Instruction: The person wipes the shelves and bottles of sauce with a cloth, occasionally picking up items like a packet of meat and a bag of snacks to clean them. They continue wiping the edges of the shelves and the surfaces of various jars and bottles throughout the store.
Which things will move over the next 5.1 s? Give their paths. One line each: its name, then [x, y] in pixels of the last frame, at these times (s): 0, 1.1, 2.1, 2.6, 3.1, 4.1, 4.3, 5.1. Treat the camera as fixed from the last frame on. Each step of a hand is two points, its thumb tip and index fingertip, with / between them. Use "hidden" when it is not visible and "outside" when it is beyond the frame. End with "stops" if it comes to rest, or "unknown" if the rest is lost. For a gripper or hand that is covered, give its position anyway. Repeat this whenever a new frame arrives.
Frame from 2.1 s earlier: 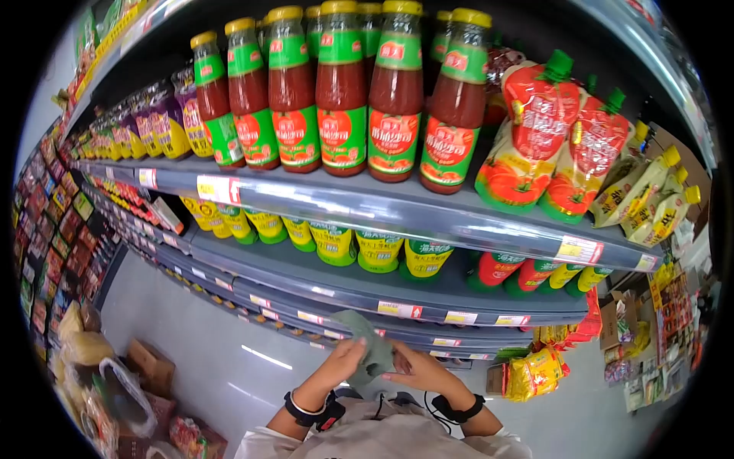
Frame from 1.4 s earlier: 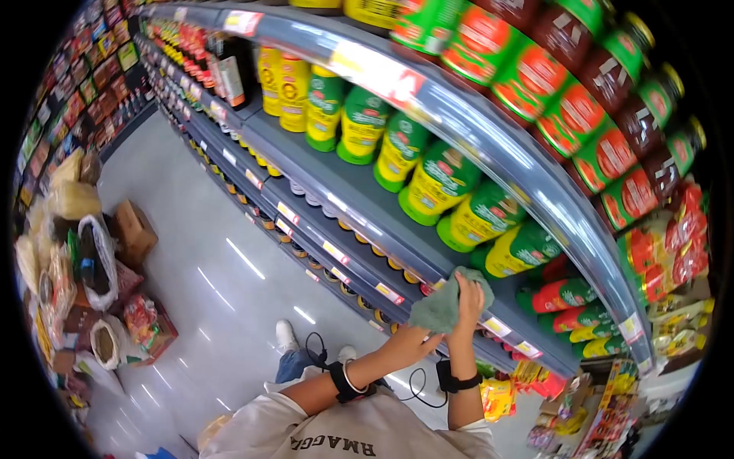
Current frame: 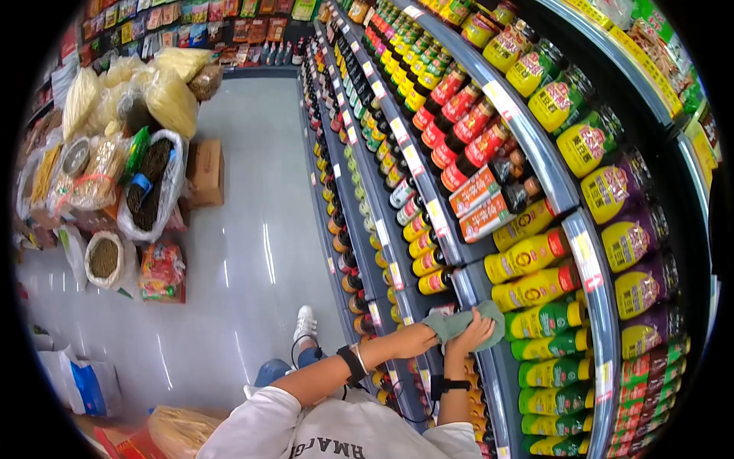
gray-green cloth: [464, 325] [386, 124] [355, 50] [349, 37] [343, 30] [329, 11] [328, 9] outside
left hand: [436, 343]/[440, 336] [377, 139]/[382, 128] [346, 60]/[352, 57] [342, 44]/[345, 43] [334, 33]/[332, 37] [319, 17]/[317, 19] [319, 13]/[317, 16] outside
right hand: [456, 319]/[476, 309] [372, 134]/[386, 121] [342, 54]/[358, 43] [335, 38]/[350, 32] [334, 30]/[345, 30] [328, 10]/[330, 6] [327, 8]/[328, 4] [310, 1]/outside

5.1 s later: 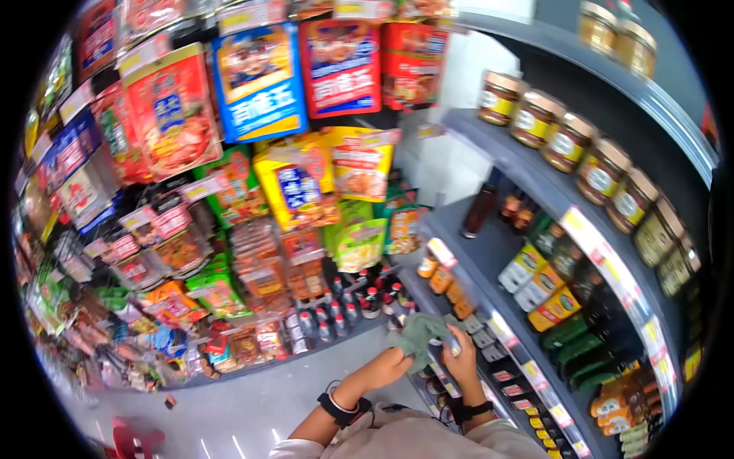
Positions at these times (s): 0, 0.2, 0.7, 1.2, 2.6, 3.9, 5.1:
gray-green cloth: [421, 337] [360, 333] [242, 316] [183, 340] [90, 387] hidden hidden
cream and orange meat packet: hidden hidden hidden hidden [78, 333] [80, 348] hidden
left hand: [412, 357]/[411, 355] [358, 346]/[360, 343] [245, 325]/[248, 326] [184, 346]/[180, 343] [79, 395]/[85, 400] unknown
right hand: [446, 345]/[449, 327] [381, 335]/[378, 313] [258, 329]/[252, 316] [199, 338]/[191, 334] [98, 371]/[96, 368] [93, 340]/[95, 338] unknown

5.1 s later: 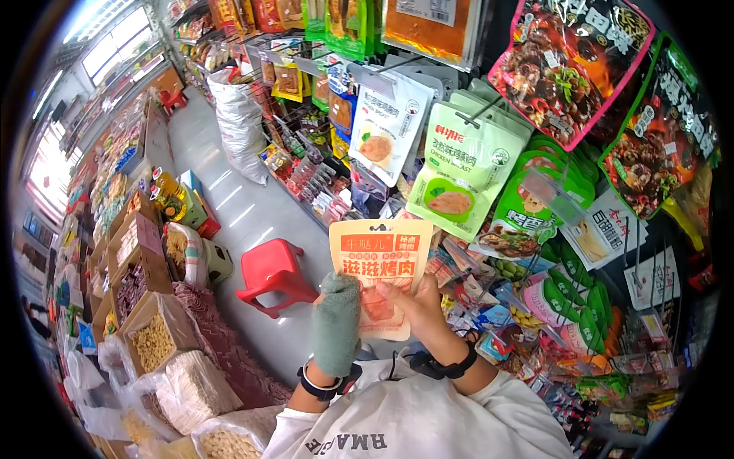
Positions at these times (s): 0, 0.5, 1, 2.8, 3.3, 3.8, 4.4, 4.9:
gray-green cloth: [336, 324] [332, 337] [324, 325] hidden hidden [372, 341] [380, 354] [352, 356]
cream and orange meat packet: [380, 279] [337, 306] [437, 261] [510, 274] [519, 271] [495, 280] [509, 295] [488, 304]
left hand: [360, 304]/[357, 288] [325, 288]/[342, 277] [388, 322]/[392, 285] unknown
right hand: [380, 286]/[378, 270] [358, 315]/[353, 271] [424, 275]/[416, 247] [467, 300]/[446, 282] [471, 302]/[449, 281] [480, 301]/[453, 285] [501, 306]/[461, 295] [501, 308]/[469, 292]

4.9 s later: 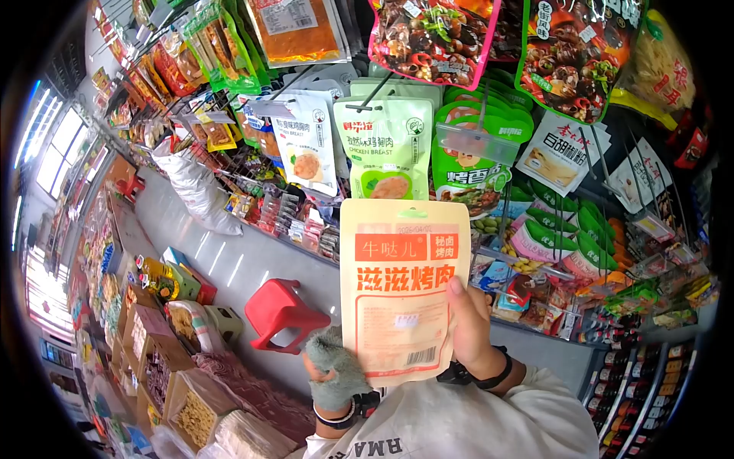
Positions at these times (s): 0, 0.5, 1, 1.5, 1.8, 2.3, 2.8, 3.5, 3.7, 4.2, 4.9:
gray-green cloth: [335, 367] [345, 368] [363, 368] [356, 365] [353, 364] [352, 356] [318, 338] [332, 350] [334, 349] [361, 342] [336, 332]
cream and orange meat packet: [404, 289] [427, 273] [437, 270] [435, 262] [425, 263] [436, 245] [377, 281] [375, 293] [377, 293] [379, 287] [351, 275]
left hand: [335, 355]/[331, 329] [357, 374]/[376, 354] [387, 362]/[387, 329] [385, 362]/[378, 331] [394, 368]/[378, 331] [373, 344]/[373, 330] [356, 320]/[338, 297] [340, 327]/[345, 293] [347, 319]/[347, 293] [382, 318]/[373, 303] [348, 324]/[340, 297]
right hand: [456, 280]/[422, 273] [474, 264]/[439, 260] [483, 262]/[449, 258] [478, 255]/[445, 251] [470, 252]/[438, 249] [469, 251]/[438, 246] [416, 261]/[390, 271] [413, 267]/[388, 275] [414, 269]/[390, 277] [416, 271]/[393, 277] [385, 317]/[367, 281]

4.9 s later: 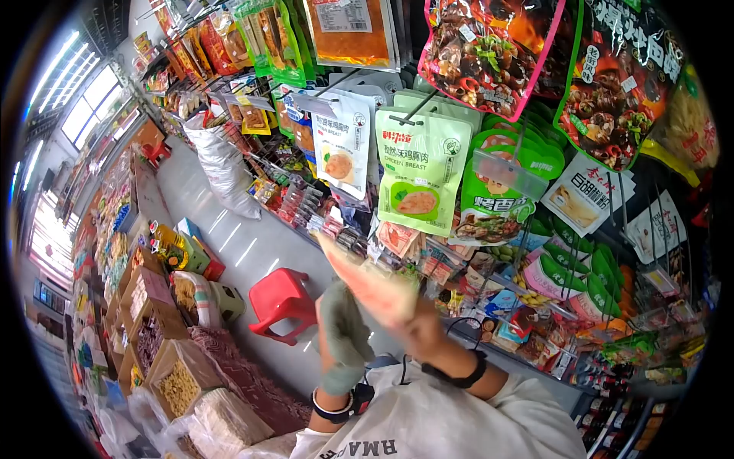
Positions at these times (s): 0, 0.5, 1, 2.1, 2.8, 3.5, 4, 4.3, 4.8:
gray-green cloth: [343, 333] [343, 334] [324, 346] [301, 380] [265, 403] [243, 372] [195, 333] [188, 326] [169, 295]
cream and orange meat packet: [369, 282] [362, 309] [405, 306] [448, 263] [477, 211] [477, 211] [477, 211] hidden hidden
left hand: [356, 328]/[352, 300] [335, 314]/[337, 309] [307, 336]/[309, 345] [288, 366]/[298, 375] [264, 379]/[269, 376] [243, 384]/[237, 373] [195, 343]/[191, 336] [187, 337]/[188, 338] [159, 321]/[164, 325]
right hand: [393, 327]/[382, 289] [383, 306]/[386, 276] [412, 288]/[406, 286] [456, 255]/[455, 247] [402, 310]/[402, 306] [261, 383]/[252, 381] [206, 335]/[198, 327] [189, 321]/[185, 313] [167, 294]/[167, 290]

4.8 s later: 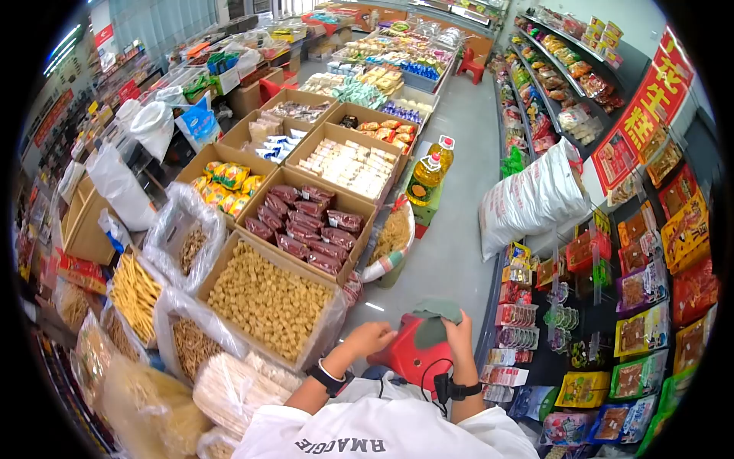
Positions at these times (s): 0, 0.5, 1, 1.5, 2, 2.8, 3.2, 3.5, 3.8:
gray-green cloth: [436, 321] [352, 280] [363, 243] [399, 209] [405, 183] [341, 173] [346, 168] [358, 151] [369, 155]
dark brown snack bag: [328, 250] [328, 250] [328, 250] [345, 231] [341, 231] [329, 191] [332, 195] [337, 193] [351, 194]
left hand: [394, 333]/[387, 334] [352, 293]/[354, 288] [347, 241]/[348, 242] [347, 212]/[327, 237] [340, 221]/[328, 225] [327, 190]/[314, 194] [312, 192]/[323, 192] [312, 190]/[331, 188] [328, 181]/[342, 185]
right hand: [437, 317]/[440, 309] [379, 271]/[377, 266] [374, 230]/[365, 235] [405, 202]/[397, 205] [412, 175]/[408, 175] [336, 178]/[331, 152] [339, 173]/[333, 171] [359, 147]/[346, 149] [355, 170]/[349, 164]

